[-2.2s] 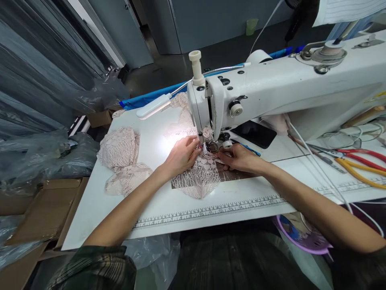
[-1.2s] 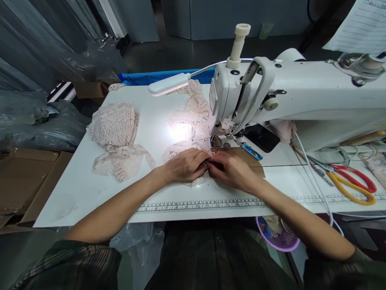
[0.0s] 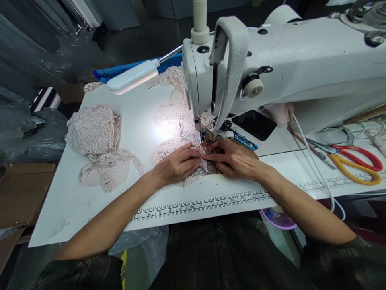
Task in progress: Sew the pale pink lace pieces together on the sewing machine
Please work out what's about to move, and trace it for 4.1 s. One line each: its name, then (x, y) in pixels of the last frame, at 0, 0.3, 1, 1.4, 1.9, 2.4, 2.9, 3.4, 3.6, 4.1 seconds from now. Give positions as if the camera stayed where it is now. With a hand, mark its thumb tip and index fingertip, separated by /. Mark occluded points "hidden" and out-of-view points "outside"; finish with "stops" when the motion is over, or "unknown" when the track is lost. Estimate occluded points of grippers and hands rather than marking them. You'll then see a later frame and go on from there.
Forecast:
left hand: (198, 166)/(202, 164) (199, 165)/(203, 162) (200, 165)/(201, 151) (199, 165)/(201, 150) (201, 162)/(201, 150) (195, 156)/(202, 147) stops

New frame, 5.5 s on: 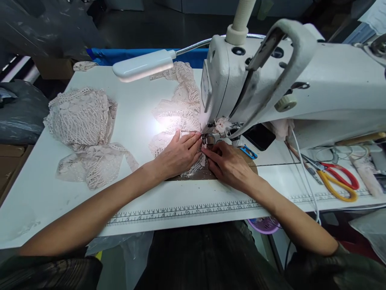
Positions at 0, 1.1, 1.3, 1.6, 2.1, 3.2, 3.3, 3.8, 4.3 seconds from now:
left hand: (201, 155)/(202, 143) (202, 158)/(205, 155) (204, 160)/(205, 159) (202, 154)/(204, 153) (203, 158)/(203, 160) (203, 168)/(205, 163) (204, 168)/(205, 163) (203, 166)/(204, 158) (202, 162)/(203, 153)
right hand: (210, 160)/(202, 152) (221, 148)/(216, 147) (221, 147)/(216, 147) (220, 148)/(214, 146) (214, 157)/(204, 146) (216, 158)/(203, 151) (216, 158)/(203, 152) (212, 157)/(203, 147) (214, 158)/(204, 148)

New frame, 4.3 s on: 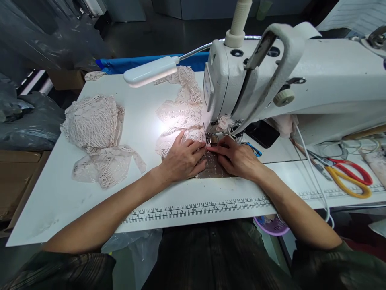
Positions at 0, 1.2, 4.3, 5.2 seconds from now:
left hand: (206, 161)/(207, 152) (203, 157)/(205, 142) (174, 142)/(172, 152) (191, 144)/(191, 143)
right hand: (218, 156)/(208, 147) (222, 144)/(224, 145) unknown

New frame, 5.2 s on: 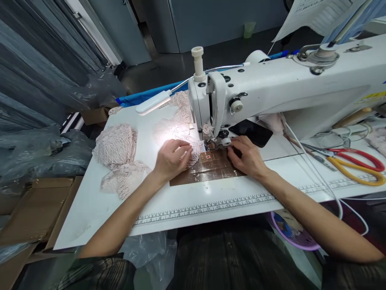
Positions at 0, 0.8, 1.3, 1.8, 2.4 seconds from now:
left hand: (190, 151)/(190, 150) (203, 158)/(207, 153) stops
right hand: (230, 149)/(224, 147) (211, 149)/(213, 143) (211, 149)/(213, 142) (211, 150)/(213, 142) (211, 150)/(212, 145)

